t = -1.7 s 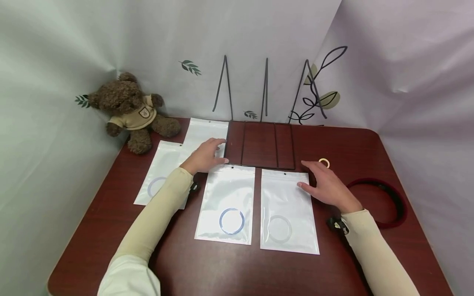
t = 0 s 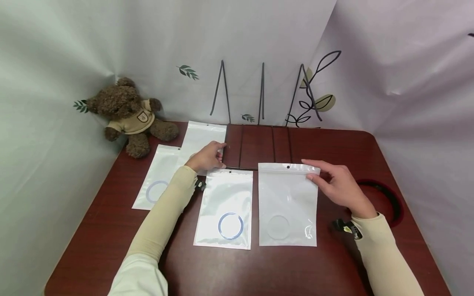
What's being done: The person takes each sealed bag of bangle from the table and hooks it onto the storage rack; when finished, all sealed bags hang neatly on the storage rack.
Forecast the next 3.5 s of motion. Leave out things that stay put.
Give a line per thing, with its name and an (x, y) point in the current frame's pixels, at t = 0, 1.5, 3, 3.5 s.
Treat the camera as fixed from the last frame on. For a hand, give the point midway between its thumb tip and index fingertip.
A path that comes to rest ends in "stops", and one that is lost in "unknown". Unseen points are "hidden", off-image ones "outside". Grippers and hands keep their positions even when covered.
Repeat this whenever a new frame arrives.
sealed bag with white bangle: (288, 205) (314, 155) (301, 110) (295, 98)
right hand: (305, 171) (351, 126) (326, 80) (321, 69)

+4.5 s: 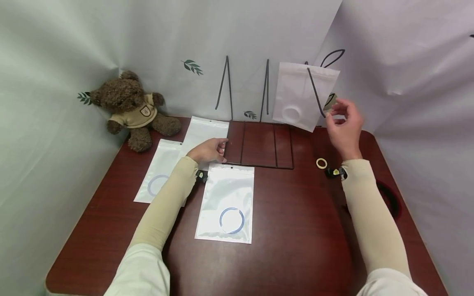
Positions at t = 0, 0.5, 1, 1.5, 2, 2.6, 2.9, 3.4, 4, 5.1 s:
sealed bag with blue bangle: (227, 203) (227, 203) (227, 203) (227, 203) (227, 203) (227, 203) (227, 203) (227, 203) (226, 199) (237, 152)
left hand: (223, 150) (223, 150) (222, 149) (223, 149) (224, 148) (214, 159) (210, 166) (207, 174) (208, 166) (210, 135)
right hand: (331, 104) (307, 136) (290, 152) (288, 158) stops

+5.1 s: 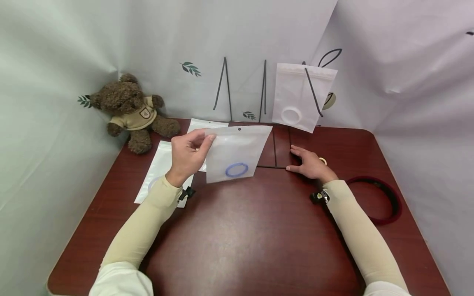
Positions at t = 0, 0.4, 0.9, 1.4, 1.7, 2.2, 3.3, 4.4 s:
sealed bag with blue bangle: (236, 153) (238, 149) (245, 145) (255, 144) (253, 140) (256, 128) (259, 104) (259, 101)
left hand: (208, 136) (215, 133) (228, 126) (237, 121) (236, 120) (237, 108) (240, 81) (221, 86)

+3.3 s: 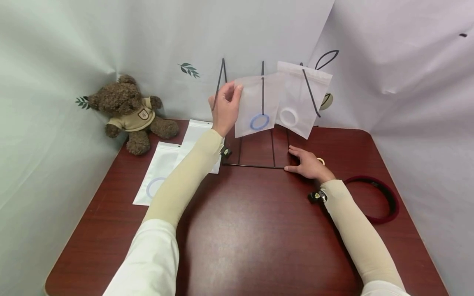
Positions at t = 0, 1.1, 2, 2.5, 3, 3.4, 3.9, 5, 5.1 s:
sealed bag with gray-brown bangle: (201, 145) (201, 145) (201, 145) (201, 145) (201, 145) (206, 147) (205, 146) (187, 149) (184, 150)
left hand: (238, 82) (220, 87) (201, 115) (203, 125) (202, 126) (199, 123) (197, 118) (174, 119) (173, 119)

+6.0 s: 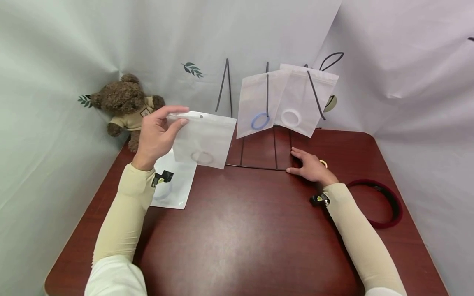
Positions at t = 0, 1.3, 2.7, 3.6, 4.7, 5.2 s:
sealed bag with gray-brown bangle: (201, 140) (219, 132) (229, 98) (233, 93) stops
sealed bag with lavender bangle: (170, 177) (170, 177) (170, 177) (170, 177) (178, 176) (180, 179)
left hand: (182, 114) (199, 101) (204, 69) (167, 118) (176, 159) (175, 157)

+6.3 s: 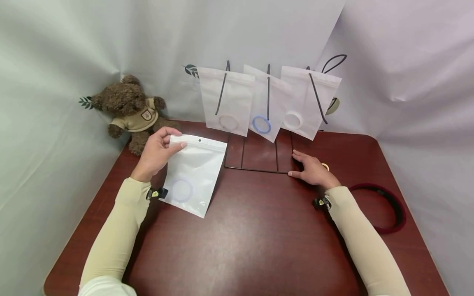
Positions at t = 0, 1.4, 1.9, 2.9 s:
sealed bag with lavender bangle: (192, 173) (216, 138) (221, 132) hidden
left hand: (177, 139) (191, 114) (196, 104) unknown

